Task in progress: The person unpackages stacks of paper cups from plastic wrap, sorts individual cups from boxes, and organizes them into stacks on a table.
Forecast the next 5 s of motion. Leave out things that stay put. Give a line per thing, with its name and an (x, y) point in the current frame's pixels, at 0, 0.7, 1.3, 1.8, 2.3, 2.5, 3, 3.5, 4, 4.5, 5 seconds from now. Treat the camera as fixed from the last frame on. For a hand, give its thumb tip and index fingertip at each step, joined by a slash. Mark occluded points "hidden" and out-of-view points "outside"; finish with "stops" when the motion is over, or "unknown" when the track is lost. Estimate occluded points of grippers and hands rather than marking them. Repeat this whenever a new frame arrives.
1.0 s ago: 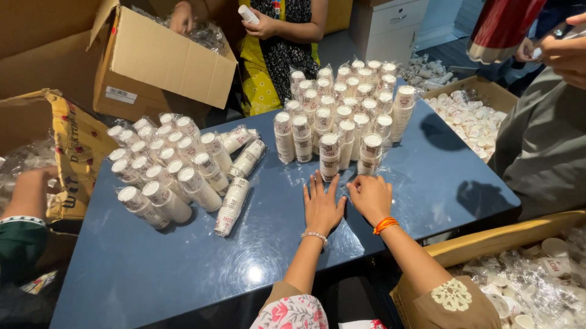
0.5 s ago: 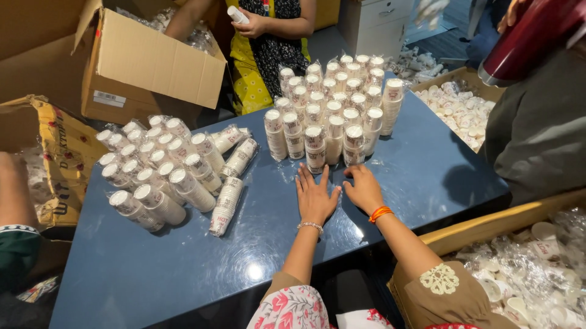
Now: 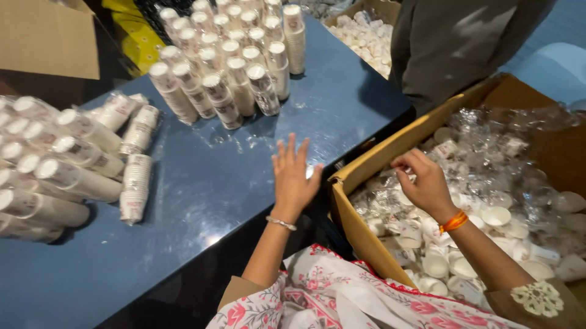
stack of white paper cups: hidden hidden (390, 175) (395, 192) (391, 188) (383, 179) (385, 186) (386, 190) (382, 185) stops
white printed paper cup: hidden hidden hidden hidden hidden hidden (402, 178) (408, 194) (424, 168) hidden hidden
left hand: (322, 167)/(307, 141) (387, 197)/(384, 171) (391, 180)/(391, 165) (383, 205)/(391, 182) (400, 205)/(398, 170) (399, 191)/(385, 161) (393, 202)/(383, 165) (400, 200)/(391, 175) (398, 199)/(387, 165) stops
right hand: (395, 170)/(392, 166) (395, 210)/(386, 195) (431, 176)/(431, 172) (410, 186)/(404, 177) (405, 182)/(395, 188) (385, 224)/(390, 218) (408, 182)/(410, 175) (409, 181)/(407, 172) (421, 175)/(413, 170) (500, 171)/(502, 169) (487, 191)/(502, 183)

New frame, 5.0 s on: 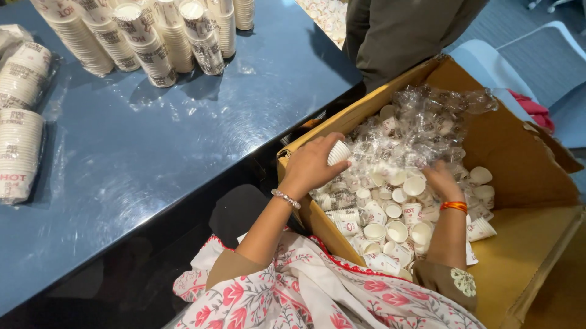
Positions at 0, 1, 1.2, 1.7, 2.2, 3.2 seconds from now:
stack of white paper cups: (337, 153) (341, 153) (338, 153) (354, 169) stops
white printed paper cup: hidden (398, 165) (402, 168) (377, 165) (391, 178) hidden
left hand: (349, 164)/(341, 137) (351, 166)/(344, 140) (350, 166)/(344, 140) (358, 193)/(366, 141) (357, 195)/(363, 160) (363, 190)/(362, 154)
right hand: (423, 168)/(436, 162) (393, 184)/(396, 159) (398, 183)/(399, 166) (375, 182)/(369, 172) (405, 168)/(389, 164) (358, 207)/(358, 190)

